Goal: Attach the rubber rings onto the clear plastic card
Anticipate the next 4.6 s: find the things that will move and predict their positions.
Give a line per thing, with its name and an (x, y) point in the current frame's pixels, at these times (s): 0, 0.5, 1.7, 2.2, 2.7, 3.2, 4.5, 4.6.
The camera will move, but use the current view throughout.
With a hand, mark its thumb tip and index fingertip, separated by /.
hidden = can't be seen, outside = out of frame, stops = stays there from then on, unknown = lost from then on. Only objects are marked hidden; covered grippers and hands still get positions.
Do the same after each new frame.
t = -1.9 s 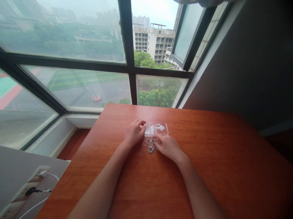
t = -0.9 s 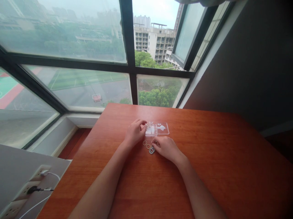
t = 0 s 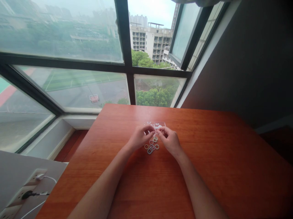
pink rubber ring: (156, 130) (148, 124) hidden hidden hidden hidden hidden hidden
left hand: (154, 132)/(154, 134) (147, 125)/(148, 124) (150, 129)/(152, 129) (154, 133)/(155, 135) (148, 126)/(149, 126) (147, 126)/(148, 126) stops
right hand: (158, 132)/(157, 133) (158, 135)/(155, 134) (158, 134)/(158, 134) (159, 133)/(158, 133) (158, 135)/(157, 135) (157, 142)/(155, 142) (155, 149)/(151, 150) (154, 147)/(152, 150)

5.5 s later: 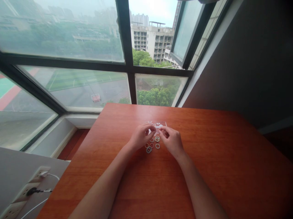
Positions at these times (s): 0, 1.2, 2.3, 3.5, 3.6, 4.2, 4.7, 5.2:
pale green rubber ring: (157, 139) (157, 139) (157, 139) (157, 139) (157, 139) (152, 142) stops
pink rubber ring: (152, 145) (151, 144) (157, 131) (147, 125) hidden hidden hidden hidden
left hand: (154, 132)/(156, 133) (147, 126)/(149, 126) (156, 133)/(156, 135) (146, 125)/(147, 126) (145, 125)/(146, 126) stops
right hand: (160, 131)/(158, 132) (154, 145)/(153, 147) (160, 133)/(160, 133) (162, 138)/(160, 138) (161, 139)/(159, 139) (157, 142)/(156, 142) (157, 144)/(156, 146) (159, 140)/(158, 141)

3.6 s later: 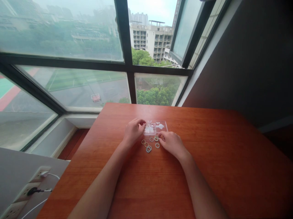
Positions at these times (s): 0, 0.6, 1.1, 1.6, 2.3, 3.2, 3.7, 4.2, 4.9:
pale green rubber ring: (157, 139) (151, 141) stops
pink rubber ring: hidden hidden (155, 141) (156, 137) (155, 130) hidden hidden hidden hidden
left hand: (145, 125)/(146, 125) (144, 126)/(146, 127) (144, 127)/(145, 127) (143, 127)/(145, 127) (153, 133)/(153, 134) (143, 129)/(145, 130) (151, 133)/(152, 134) (144, 129)/(145, 130) (144, 128)/(145, 129)
right hand: (161, 138)/(158, 138) (157, 141)/(155, 142) (157, 144)/(156, 145) (159, 139)/(157, 140) (158, 134)/(157, 135) (154, 140)/(153, 141) (156, 134)/(155, 134) (156, 136)/(155, 136) (154, 140)/(153, 141)

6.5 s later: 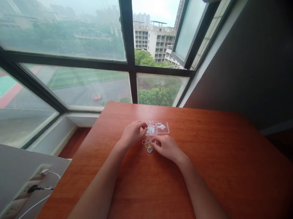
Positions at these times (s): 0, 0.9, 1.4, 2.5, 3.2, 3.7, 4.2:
light blue rubber ring: (149, 150) (150, 149) (150, 149) (155, 131) hidden hidden hidden
light blue rubber ring: (151, 148) (151, 148) hidden (152, 147) (152, 147) (152, 147) (156, 132)
left hand: (146, 129)/(146, 130) (146, 129)/(147, 130) (146, 129)/(147, 130) (153, 133)/(154, 135) (145, 129)/(146, 130) (145, 129)/(146, 131) (154, 135)/(154, 136)
right hand: (153, 144)/(153, 145) (155, 145)/(152, 147) (152, 148)/(153, 150) (157, 133)/(158, 135) (154, 142)/(154, 143) (155, 146)/(154, 148) (157, 136)/(157, 137)

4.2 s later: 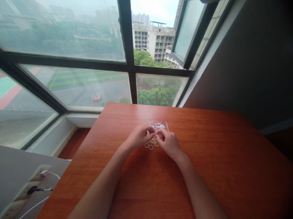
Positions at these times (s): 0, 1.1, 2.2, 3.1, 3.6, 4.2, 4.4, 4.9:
pale green rubber ring: (151, 147) (151, 147) (153, 139) (147, 128) hidden hidden hidden hidden
left hand: (153, 135)/(154, 136) (146, 129)/(146, 130) (149, 130)/(150, 132) (146, 130)/(146, 131) (144, 129)/(145, 130) (146, 130)/(148, 131) stops
right hand: (157, 136)/(157, 137) (154, 146)/(152, 147) (155, 142)/(154, 142) (155, 138)/(153, 138) (152, 143)/(152, 146) (152, 142)/(152, 142) stops

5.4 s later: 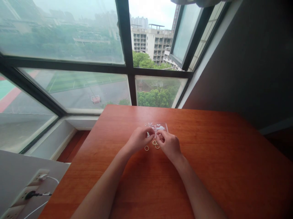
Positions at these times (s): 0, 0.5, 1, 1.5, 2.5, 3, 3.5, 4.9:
yellow rubber ring: (146, 148) (146, 148) (146, 148) (146, 148) (154, 140) (156, 132) (152, 128) hidden
light blue rubber ring: (155, 133) (147, 130) hidden hidden hidden hidden hidden hidden
yellow rubber ring: (155, 142) (155, 142) (155, 142) (155, 142) (155, 142) (155, 142) (155, 142) (153, 129)
left hand: (153, 136)/(154, 137) (145, 132)/(146, 133) (145, 132)/(146, 133) (145, 131)/(146, 132) (149, 132)/(149, 134) (154, 136)/(155, 137) (150, 132)/(150, 133) (151, 133)/(152, 134)
right hand: (158, 136)/(157, 135) (158, 136)/(157, 136) (158, 137)/(157, 137) (157, 139)/(155, 139) (156, 141)/(156, 141) (159, 135)/(158, 135) stops

